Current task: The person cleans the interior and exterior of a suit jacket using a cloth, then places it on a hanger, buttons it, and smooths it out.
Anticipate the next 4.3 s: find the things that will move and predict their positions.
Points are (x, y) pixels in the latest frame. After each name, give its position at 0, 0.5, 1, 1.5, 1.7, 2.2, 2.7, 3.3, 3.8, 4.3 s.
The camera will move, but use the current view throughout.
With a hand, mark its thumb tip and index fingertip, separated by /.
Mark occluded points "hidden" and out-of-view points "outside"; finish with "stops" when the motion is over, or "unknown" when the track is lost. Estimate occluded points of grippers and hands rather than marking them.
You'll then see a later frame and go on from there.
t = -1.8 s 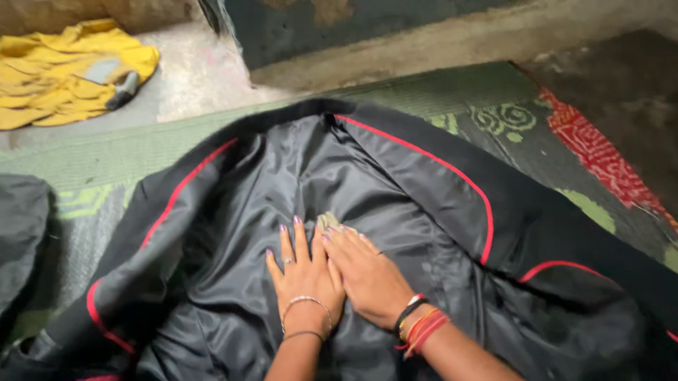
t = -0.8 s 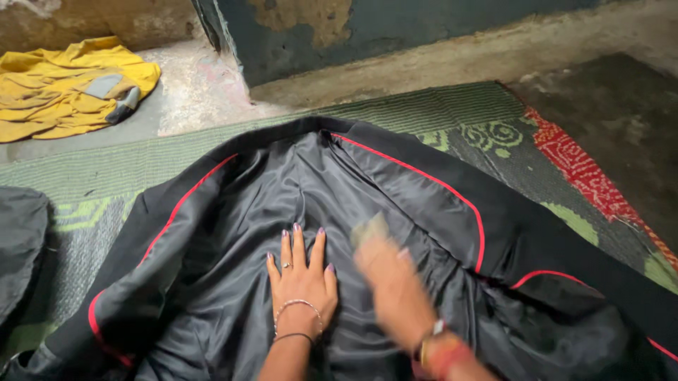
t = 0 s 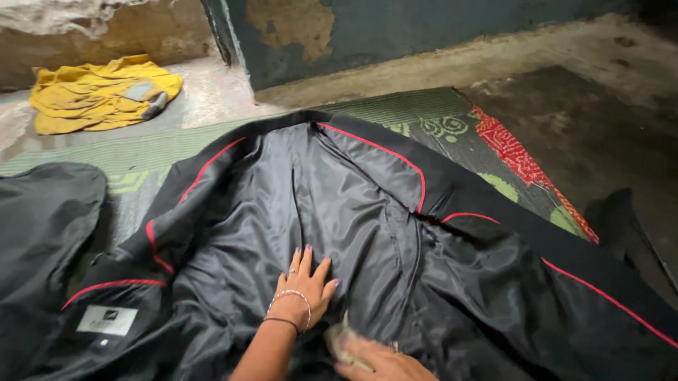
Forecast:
beige cleaning cloth: (341, 341) (337, 286) (306, 242) (323, 183) (284, 210) (238, 301) (293, 322) (367, 349) (346, 373) (334, 337)
left hand: (335, 283)/(325, 258) (321, 287)/(310, 261) (287, 250)/(274, 234) (266, 229)/(262, 213) (266, 226)/(263, 216) (248, 225)/(251, 223) (290, 300)/(287, 278) (360, 333)/(345, 300) (328, 342)/(310, 311) (311, 336)/(303, 305)
right hand: (425, 315)/(414, 286) (378, 304)/(359, 278) (357, 252)/(347, 227) (327, 204)/(319, 180) (286, 256)/(270, 232) (255, 312)/(240, 301) (299, 372)/(270, 354) outside outside outside/(314, 363)

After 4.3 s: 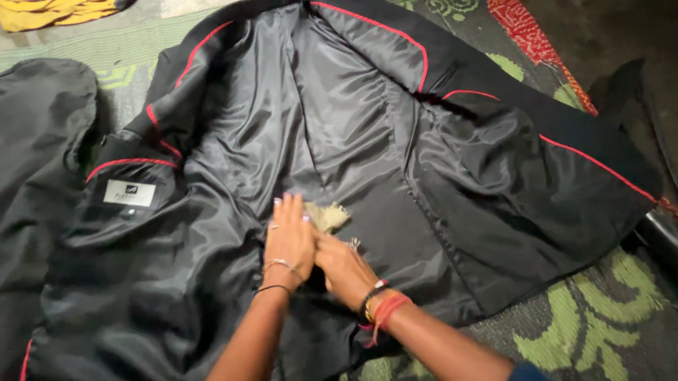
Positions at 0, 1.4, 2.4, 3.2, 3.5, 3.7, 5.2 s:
beige cleaning cloth: (326, 218) (315, 67) (231, 57) (277, 38) (275, 36) (274, 35) outside
left hand: (305, 219)/(296, 194) (259, 113)/(241, 83) (259, 116)/(239, 83) (255, 119)/(238, 86) (258, 119)/(239, 86) (258, 120)/(238, 87) (256, 57)/(244, 29)
right hand: (331, 258)/(309, 240) (323, 98)/(306, 75) (255, 85)/(236, 65) (277, 67)/(269, 45) (277, 66)/(269, 45) (277, 66)/(267, 44) (282, 21)/outside

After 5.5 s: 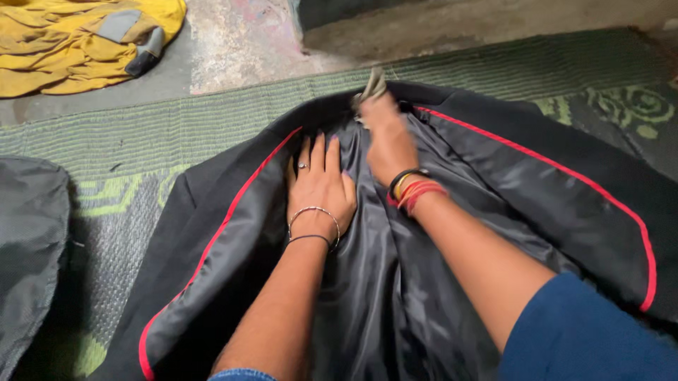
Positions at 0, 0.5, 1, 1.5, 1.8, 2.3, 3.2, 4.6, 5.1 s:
beige cleaning cloth: (372, 91) (342, 114) (380, 91) (427, 173) (513, 162) (577, 277) (664, 334) outside (547, 364)
left hand: (344, 174)/(330, 137) (346, 172)/(317, 127) (343, 168)/(316, 127) (353, 178)/(348, 144) (355, 178)/(349, 145) (537, 208)/(505, 167) (572, 278)/(570, 223) (577, 297)/(563, 238) (462, 310)/(455, 261)
right hand: (378, 127)/(364, 99) (362, 136)/(333, 121) (389, 133)/(369, 104) (443, 219)/(414, 197) (528, 214)/(503, 165) (650, 345)/(652, 284) outside/(676, 340) outside outside

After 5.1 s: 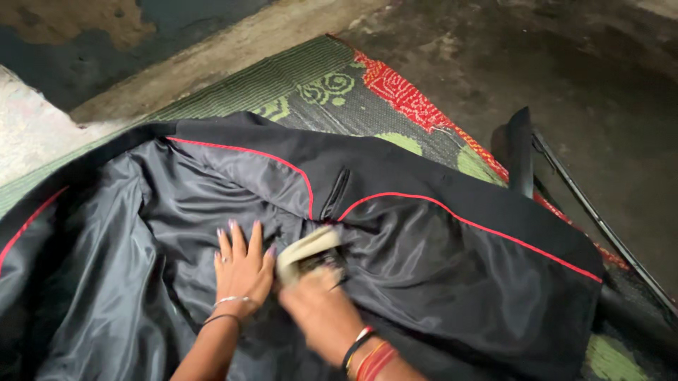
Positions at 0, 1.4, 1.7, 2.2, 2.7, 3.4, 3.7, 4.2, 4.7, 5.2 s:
beige cleaning cloth: (308, 255) (249, 219) (229, 219) (69, 322) (60, 372) (268, 302) (214, 323) (163, 339) (59, 343) outside
left hand: (274, 251)/(259, 220) (226, 285)/(208, 239) (173, 287)/(132, 261) (107, 302)/(104, 276) outside/(78, 348) (158, 374)/(144, 343) (192, 363)/(173, 327) (184, 338)/(158, 310) (53, 373)/(3, 344) outside/(9, 375)
right hand: (299, 309)/(288, 299) (246, 255)/(233, 215) (225, 249)/(222, 204) (132, 332)/(96, 330) (153, 356)/(108, 353) (312, 319)/(287, 298) (271, 326)/(248, 309) (215, 330)/(186, 314) (138, 336)/(90, 322) outside

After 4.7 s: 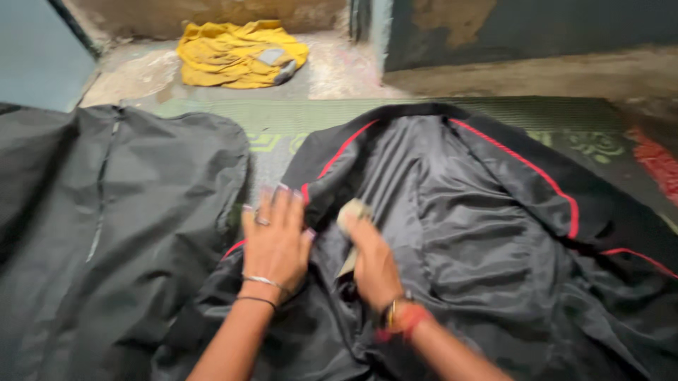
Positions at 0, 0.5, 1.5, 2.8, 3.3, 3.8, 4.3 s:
beige cleaning cloth: (353, 220) (293, 251) (471, 304) outside stops
black plastic coat hanger: hidden hidden hidden outside outside outside (565, 197)
left hand: (309, 236)/(295, 198) (274, 244)/(263, 219) (452, 326)/(438, 275) outside outside outside (464, 241)/(425, 177)
right hand: (362, 248)/(347, 218) (330, 283)/(305, 256) (515, 338)/(499, 320) outside outside outside (668, 292)/(652, 257)

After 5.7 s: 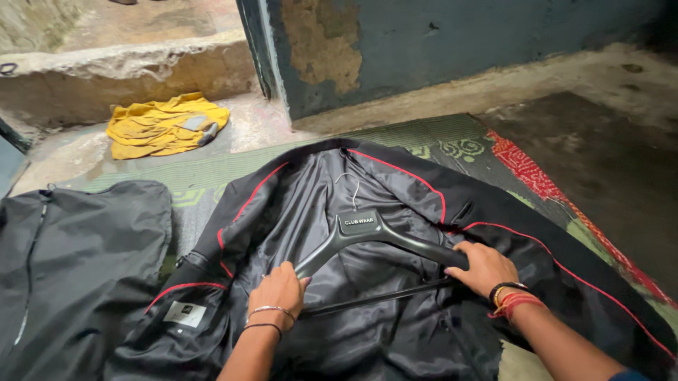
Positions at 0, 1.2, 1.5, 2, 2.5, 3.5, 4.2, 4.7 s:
black suit jacket with red piping: (360, 291) (360, 291) (360, 291) (360, 291) (360, 291) (378, 276) (358, 283) (319, 294)
beige cleaning cloth: (524, 363) (524, 363) (524, 363) (524, 363) outside outside stops
black plastic coat hanger: (359, 225) outside outside outside outside stops
left hand: (309, 278)/(290, 279) (624, 346)/(638, 293) (603, 363)/(605, 308) (563, 356)/(558, 305) (548, 354)/(538, 301) (447, 250)/(422, 229) (350, 251)/(331, 237) (260, 335)/(269, 335)
right hand: (449, 270)/(459, 250) outside outside outside outside (505, 242)/(511, 242) (357, 337)/(357, 336) (407, 261)/(408, 260)

